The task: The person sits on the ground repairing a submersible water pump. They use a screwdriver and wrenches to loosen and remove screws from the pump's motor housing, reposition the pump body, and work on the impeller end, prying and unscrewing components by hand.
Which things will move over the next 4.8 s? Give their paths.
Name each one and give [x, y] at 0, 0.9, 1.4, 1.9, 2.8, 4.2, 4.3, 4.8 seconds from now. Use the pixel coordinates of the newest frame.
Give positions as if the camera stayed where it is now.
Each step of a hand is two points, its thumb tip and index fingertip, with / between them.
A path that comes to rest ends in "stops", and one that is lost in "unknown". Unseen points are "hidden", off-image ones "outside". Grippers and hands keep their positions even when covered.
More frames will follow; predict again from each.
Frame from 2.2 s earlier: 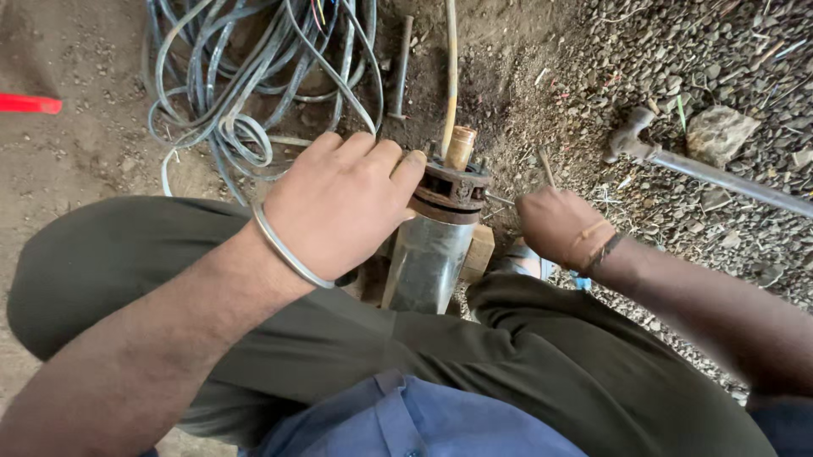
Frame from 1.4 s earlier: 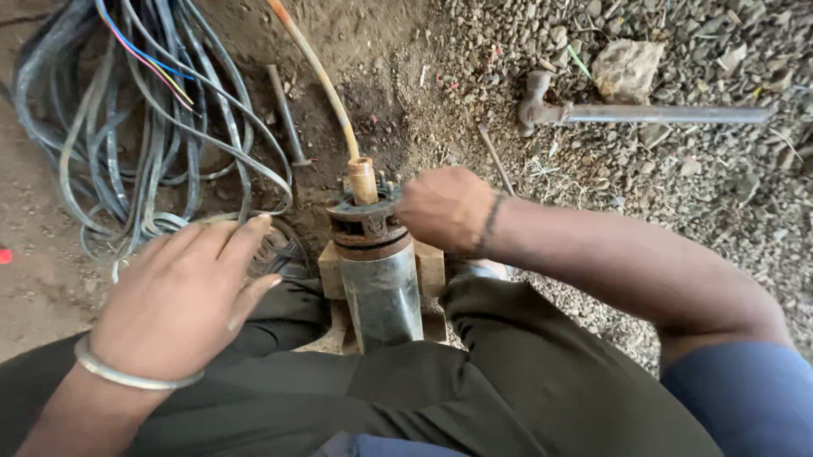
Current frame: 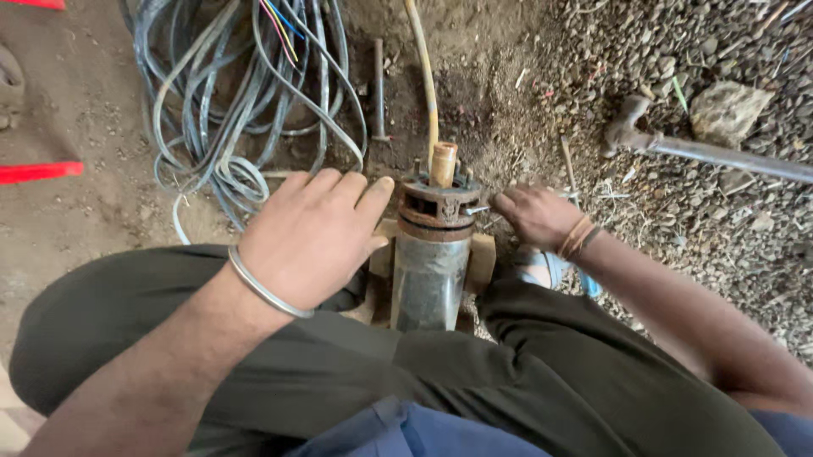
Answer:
silver combination wrench: [484, 209] [484, 207] [483, 206] [487, 209] [509, 192] [481, 208] [488, 207] [497, 202]
blue-handled screwdriver: [573, 190] [573, 190] [573, 190] [573, 190] [573, 190] [610, 116] [562, 117] [314, 213]
left hand: [377, 247]/[382, 183] [379, 251]/[389, 188] [373, 243]/[376, 180] [370, 251]/[376, 191] [375, 233]/[379, 173] [639, 88]/[613, 129] [618, 93]/[588, 116] [281, 233]/[273, 213]
right hand: [508, 207]/[501, 202] [486, 226]/[505, 231] [509, 216]/[495, 188] [511, 221]/[516, 214] [494, 207]/[493, 196] [507, 221]/[499, 210] [513, 219]/[499, 205] [514, 204]/[512, 201]

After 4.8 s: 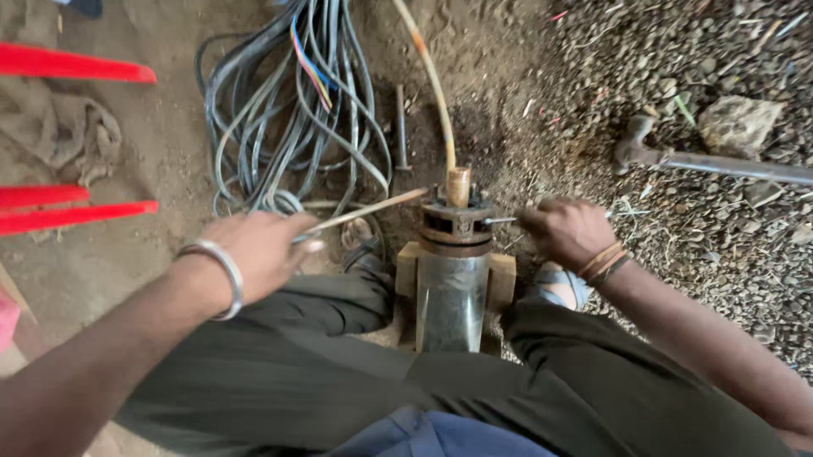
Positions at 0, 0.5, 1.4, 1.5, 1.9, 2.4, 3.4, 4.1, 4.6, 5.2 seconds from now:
blue-handled screwdriver: [333, 222] [326, 252] [358, 233] stops
left hand: [310, 246]/[304, 230] [322, 259]/[324, 247] [345, 238]/[334, 232] [348, 236]/[335, 230] [353, 249]/[342, 246] stops
right hand: [525, 220]/[523, 218] [524, 228]/[521, 218] [500, 245]/[528, 247] [490, 240]/[518, 249] [524, 229]/[532, 225] [520, 229]/[524, 225] [527, 213]/[515, 203] [531, 235]/[515, 212] [528, 227]/[516, 214] [522, 233]/[524, 227]

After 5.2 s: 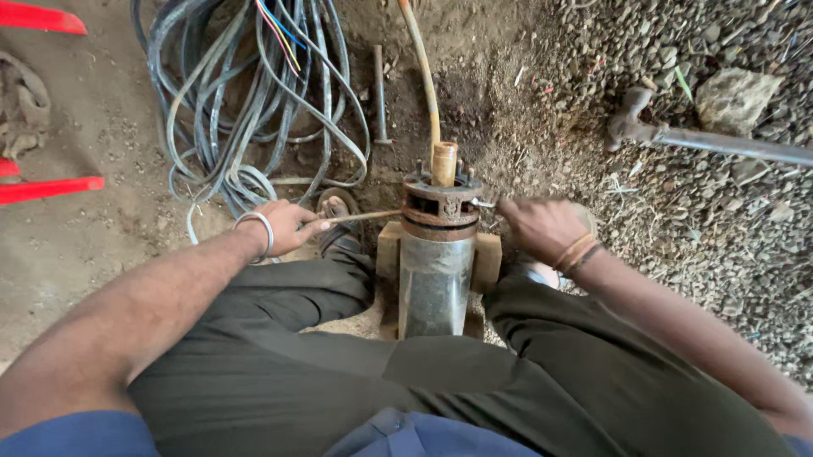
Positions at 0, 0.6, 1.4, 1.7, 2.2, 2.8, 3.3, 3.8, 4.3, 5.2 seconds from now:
silver combination wrench: [489, 204] [479, 211] hidden hidden [492, 205] [476, 212] [493, 205] [500, 209] [503, 208] [509, 193]
left hand: [327, 227]/[318, 225] [327, 229]/[320, 226] [326, 230]/[319, 226] [326, 231]/[318, 229] [326, 230]/[318, 226] [323, 230]/[315, 227] [324, 231]/[317, 229] [327, 231]/[316, 228] [326, 230]/[314, 231] [323, 216]/[304, 214]
right hand: [509, 214]/[512, 207] [503, 208]/[509, 201] [497, 206]/[517, 210] [498, 232]/[502, 231] [517, 209]/[509, 198] [496, 223]/[505, 215] [514, 211]/[506, 193] [509, 214]/[529, 212] [521, 214]/[535, 222] [531, 193]/[552, 194]

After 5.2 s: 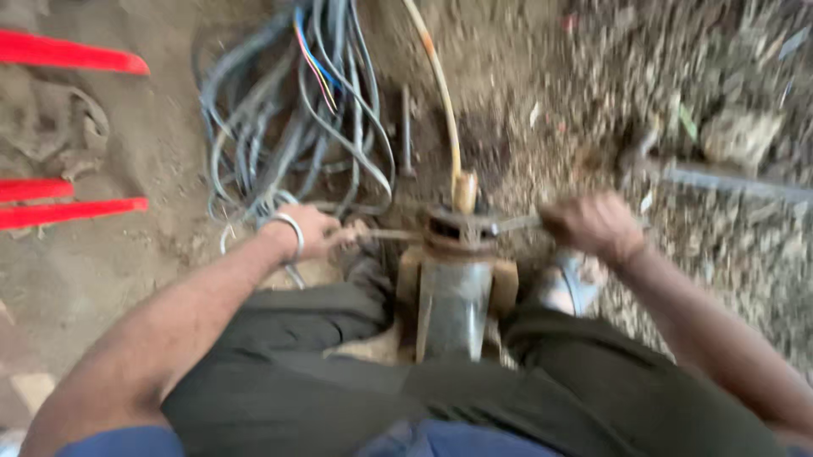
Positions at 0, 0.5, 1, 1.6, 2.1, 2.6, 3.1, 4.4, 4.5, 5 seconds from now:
blue-handled screwdriver: [362, 234] [357, 230] [355, 228] [349, 238] [342, 237] [332, 234] [321, 232] [348, 239] stops
red-handled screwdriver: hidden hidden hidden hidden outside outside [589, 260] [576, 249] [575, 244] [570, 255]
left hand: [350, 240]/[332, 237] [355, 233]/[330, 236] [346, 232]/[338, 235] [334, 243]/[336, 244] unknown
right hand: [546, 222]/[565, 223] [545, 248]/[560, 241] [576, 223]/[571, 212] outside outside outside/[797, 112] [601, 285]/[600, 263] [588, 257]/[587, 248] [585, 253]/[586, 245] [574, 268]/[583, 264]

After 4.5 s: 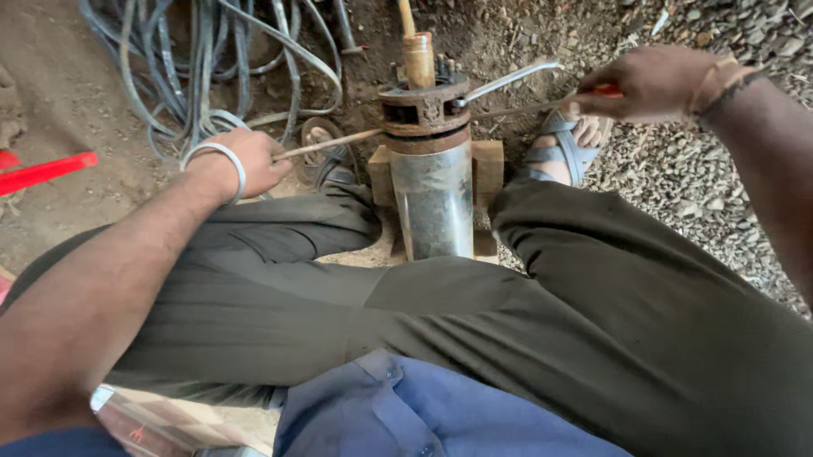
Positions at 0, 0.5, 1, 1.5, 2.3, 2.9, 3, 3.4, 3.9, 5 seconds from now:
blue-handled screwdriver: [292, 154] [295, 153] [303, 158] [303, 159] [294, 138] [281, 162] [217, 203] [162, 26] outside outside
red-handled screwdriver: [565, 102] [560, 117] [546, 132] [561, 130] [608, 103] [638, 41] [635, 45] [601, 39] stops
left hand: [286, 168]/[279, 163] [290, 175]/[270, 173] [290, 172]/[269, 171] [294, 180]/[275, 180] [288, 144]/[287, 134] [258, 166]/[248, 164] [192, 187]/[182, 186] [170, 56]/[143, 17] [400, 95]/[402, 81] [390, 88]/[382, 87]
right hand: [578, 110]/[579, 102] [564, 131]/[576, 125] [556, 134]/[580, 132] [553, 143]/[578, 144] [606, 124]/[618, 118] [634, 66]/[648, 63] [635, 67]/[648, 63] [668, 1]/outside outside [639, 41]/[652, 38]

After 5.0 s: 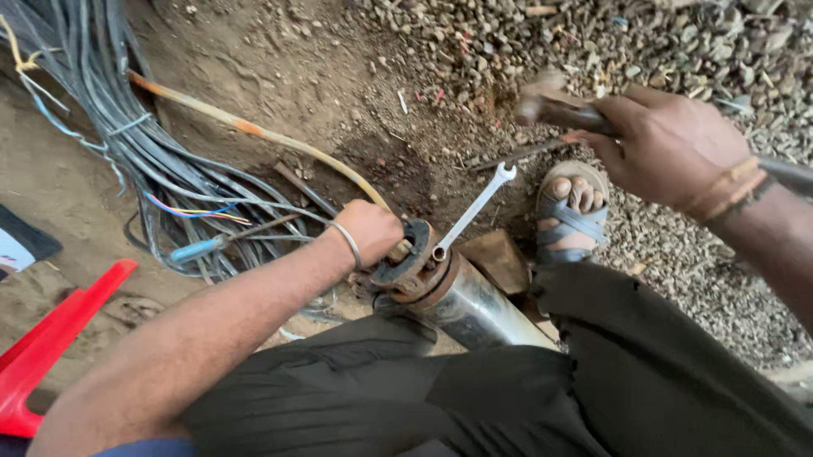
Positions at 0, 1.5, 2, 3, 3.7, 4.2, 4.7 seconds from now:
silver combination wrench: [474, 209] [474, 209] [463, 223] [535, 39] stops
metal-handled hammer: [673, 143] [527, 131] [502, 201] [550, 114] [535, 125] [391, 272] outside
left hand: [386, 238]/[380, 239] [351, 215]/[383, 216] [181, 288]/[197, 260] [135, 260]/[180, 235] [226, 400]/[193, 370] outside/[374, 423] outside
right hand: [582, 139]/[599, 117] [490, 151]/[518, 141] [486, 217]/[467, 189] [513, 121]/[531, 89] [472, 130]/[464, 99] [382, 247]/[417, 222] outside

